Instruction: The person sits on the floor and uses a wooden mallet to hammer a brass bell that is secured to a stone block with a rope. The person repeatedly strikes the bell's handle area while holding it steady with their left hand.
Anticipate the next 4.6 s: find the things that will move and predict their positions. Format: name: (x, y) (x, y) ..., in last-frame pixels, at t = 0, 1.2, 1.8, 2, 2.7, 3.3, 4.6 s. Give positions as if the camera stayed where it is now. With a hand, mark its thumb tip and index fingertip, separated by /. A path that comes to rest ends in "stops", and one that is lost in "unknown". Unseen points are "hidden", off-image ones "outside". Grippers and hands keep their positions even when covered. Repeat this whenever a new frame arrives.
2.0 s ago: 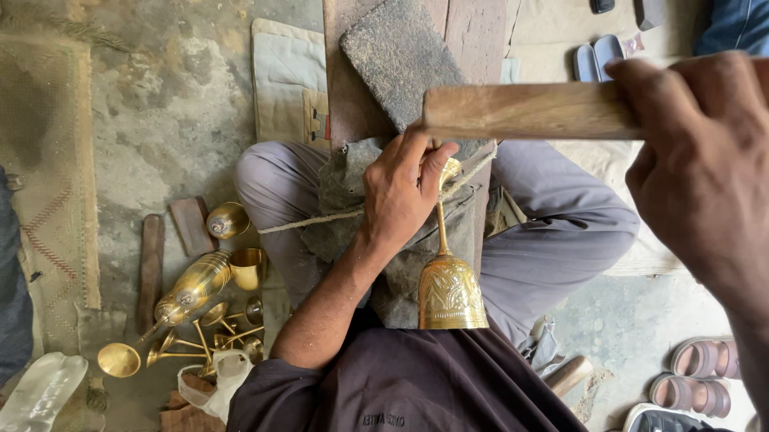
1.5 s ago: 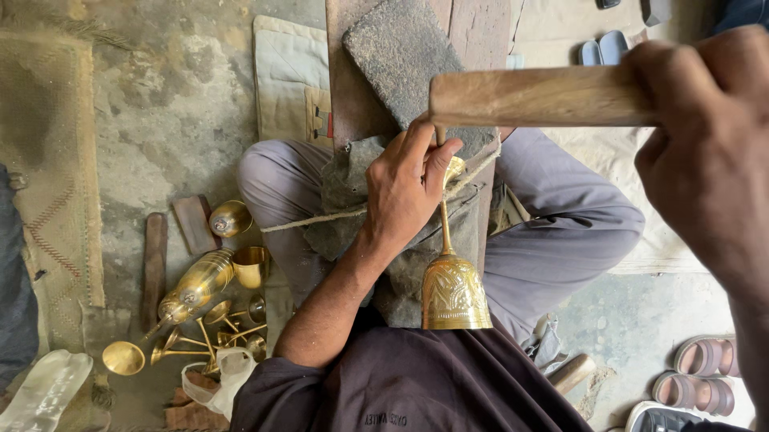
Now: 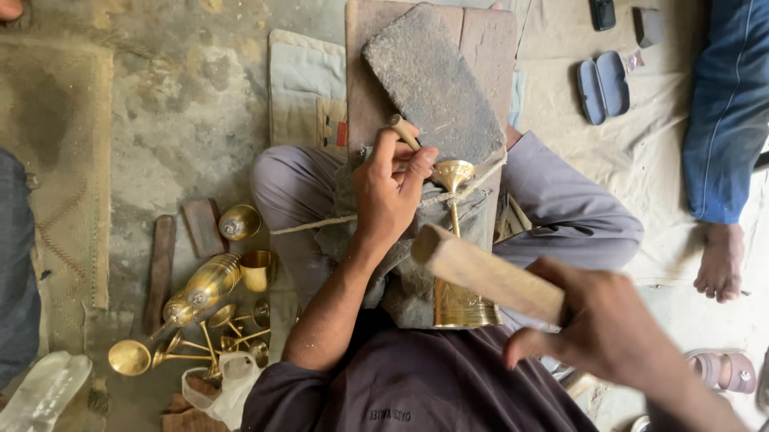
long wooden mallet stick: (529, 292) (598, 180) (636, 124) (648, 134) (625, 140) (614, 142) (638, 84)
small engraving chisel: (410, 139) (451, 128) (458, 124) (458, 125) (458, 126) (458, 132) (439, 128)
left hand: (430, 150)/(418, 138) (462, 143)/(454, 117) (477, 137)/(460, 117) (474, 138)/(459, 120) (470, 141)/(455, 123) (467, 145)/(456, 125) (466, 132)/(447, 116)
right hand: (514, 357)/(519, 290) (566, 221)/(612, 181) (623, 134)/(640, 89) (621, 131)/(623, 99) (611, 153)/(612, 113) (602, 155)/(607, 123) (604, 97)/(621, 46)

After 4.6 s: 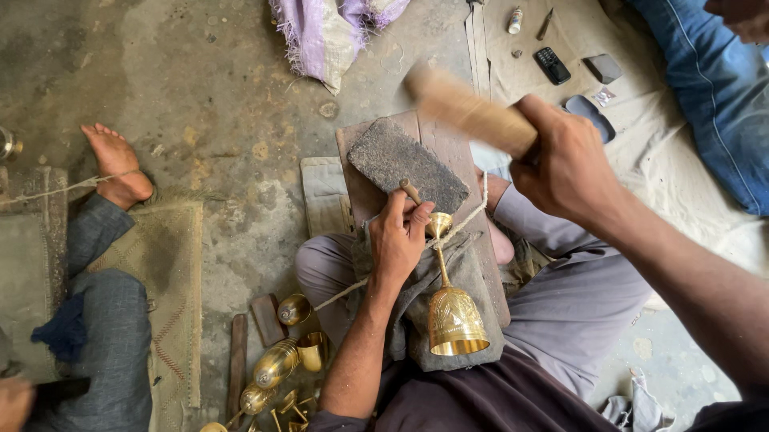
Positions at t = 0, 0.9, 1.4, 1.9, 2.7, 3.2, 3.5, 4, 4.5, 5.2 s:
long wooden mallet stick: (511, 132) (555, 143) (570, 261) (548, 313) (548, 313) (547, 335) (535, 325) (585, 265) (579, 220) (565, 171)
small engraving chisel: (415, 198) (417, 197) (386, 252) (390, 312) (390, 317) (361, 308) (369, 301) (375, 245) (439, 202) (444, 201)
left hand: (435, 195)/(419, 188) (438, 197)/(422, 191) (410, 257)/(400, 243) (404, 318)/(393, 298) (415, 323)/(401, 304) (384, 312)/(369, 292) (390, 309)/(376, 288) (397, 250)/(385, 234) (454, 208)/(442, 191) (450, 213)/(440, 195)
right hand: (504, 145)/(497, 112) (515, 124)/(502, 111) (548, 280)/(578, 263) (480, 361)/(491, 291) (466, 339)/(471, 277) (510, 306)/(532, 280) (513, 330)/(534, 297) (555, 273)/(577, 243) (549, 249)/(577, 206) (561, 187)/(575, 162)

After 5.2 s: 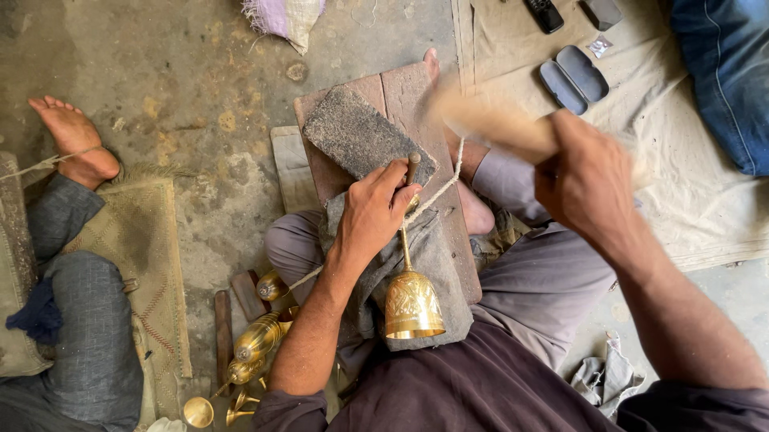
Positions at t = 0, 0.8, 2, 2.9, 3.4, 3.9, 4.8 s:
long wooden mallet stick: (541, 138) (550, 143) (507, 108) (492, 100) (488, 101) (532, 131) (471, 115)
small engraving chisel: (412, 174) (414, 169) (391, 173) (390, 171) (391, 168) (393, 167) (372, 179)
left hand: (418, 187)/(407, 168) (422, 183)/(413, 159) (410, 176)/(394, 173) (407, 175)/(392, 169) (408, 176)/(393, 164) (409, 173)/(395, 163) (392, 176)/(380, 172)
right hand: (537, 157)/(552, 128) (549, 139)/(546, 129) (527, 182)/(539, 107) (510, 127)/(502, 103) (504, 120)/(496, 98) (530, 121)/(522, 106) (473, 106)/(464, 91)

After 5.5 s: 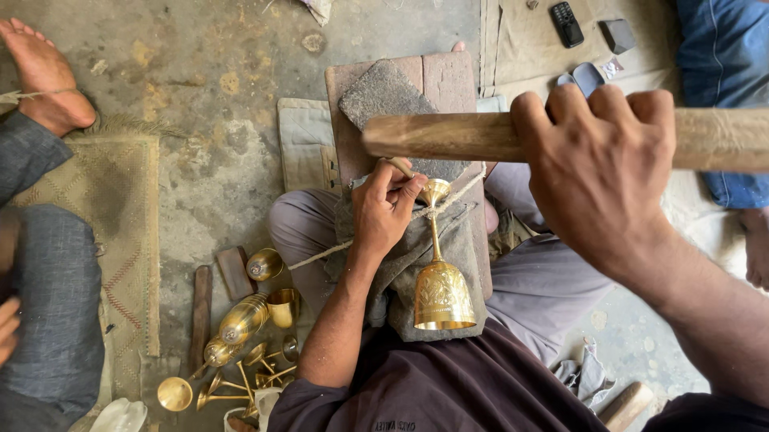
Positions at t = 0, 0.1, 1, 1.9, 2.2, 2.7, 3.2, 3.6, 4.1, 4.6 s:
long wooden mallet stick: (589, 137) (531, 133) (556, 235) (543, 333) (543, 333) (511, 302) (525, 297) (580, 193) (577, 95) (568, 92)
small engraving chisel: (404, 169) (403, 170) (400, 219) (379, 266) (393, 269) (339, 265) (405, 166) (420, 160) (421, 156) (423, 154)
engraved brass bell-shaped goblet: (440, 276) (440, 276) (440, 276) (437, 261) (445, 265) (440, 274) stops
left hand: (424, 171)/(413, 165) (422, 172)/(411, 166) (418, 207)/(414, 199) (409, 254)/(399, 235) (409, 267)/(404, 245) (364, 278)/(355, 261) (420, 176)/(409, 159) (434, 168)/(423, 154) stops
right hand: (542, 127)/(543, 118) (547, 130)/(544, 118) (541, 265)/(567, 236) (446, 282)/(460, 265) (449, 282)/(456, 263) (495, 297)/(507, 282) (522, 301)/(530, 294) (564, 235)/(575, 212) (595, 128)/(601, 73) (594, 128)/(600, 80)

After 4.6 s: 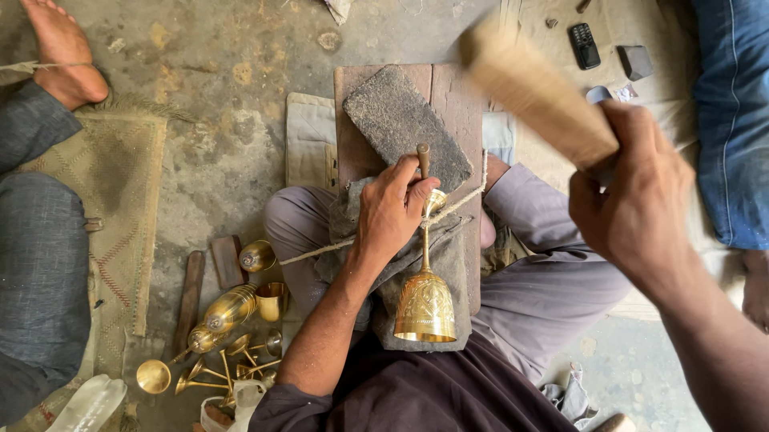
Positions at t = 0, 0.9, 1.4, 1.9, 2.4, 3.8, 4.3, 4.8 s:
long wooden mallet stick: (571, 120) (570, 166) (582, 189) (439, 318) (506, 304) (607, 189) (598, 182) (611, 201)
small engraving chisel: (424, 164) (429, 168) (431, 174) (368, 175) (407, 171) (439, 179) stops
left hand: (438, 180)/(424, 167) (441, 183)/(429, 167) (440, 188)/(431, 164) (389, 184)/(378, 176) (425, 180)/(415, 175) (450, 193)/(442, 166) stops
right hand: (594, 158)/(605, 112) (598, 177)/(602, 155) (600, 206)/(597, 166) (450, 339)/(468, 300) (492, 350)/(487, 288) (601, 181)/(590, 164) (604, 200)/(602, 162) (602, 194)/(595, 177)

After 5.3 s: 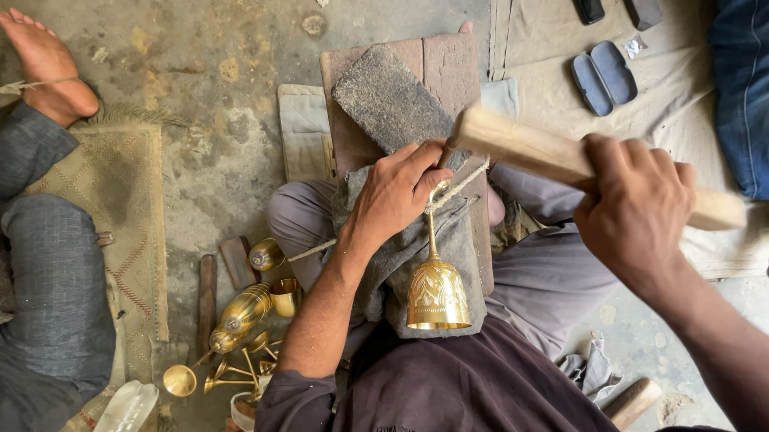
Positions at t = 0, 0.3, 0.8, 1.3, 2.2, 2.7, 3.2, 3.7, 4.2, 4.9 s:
long wooden mallet stick: (597, 168) (607, 146) (589, 111) (610, 125) (584, 117) (611, 139) (607, 150) (598, 149) (562, 106) (562, 124)
small engraving chisel: (443, 158) (423, 152) (427, 155) (430, 152) (431, 149) (434, 153) (434, 155) (396, 151) (409, 153) (410, 152)
left hand: (451, 172)/(443, 145) (437, 164)/(427, 158) (442, 165)/(429, 150) (443, 162)/(432, 144) (444, 165)/(431, 147) (445, 168)/(433, 147) (445, 172)/(434, 150) (415, 162)/(403, 147) (427, 166)/(416, 156) (430, 165)/(416, 162)
right hand: (613, 173)/(599, 153) (628, 168)/(627, 125) (605, 125)/(603, 99) (603, 105)/(609, 115) (607, 131)/(612, 118) (613, 127)/(620, 128) (620, 155)/(620, 153) (619, 168)/(623, 142) (585, 116)/(575, 89) (575, 116)/(577, 109)

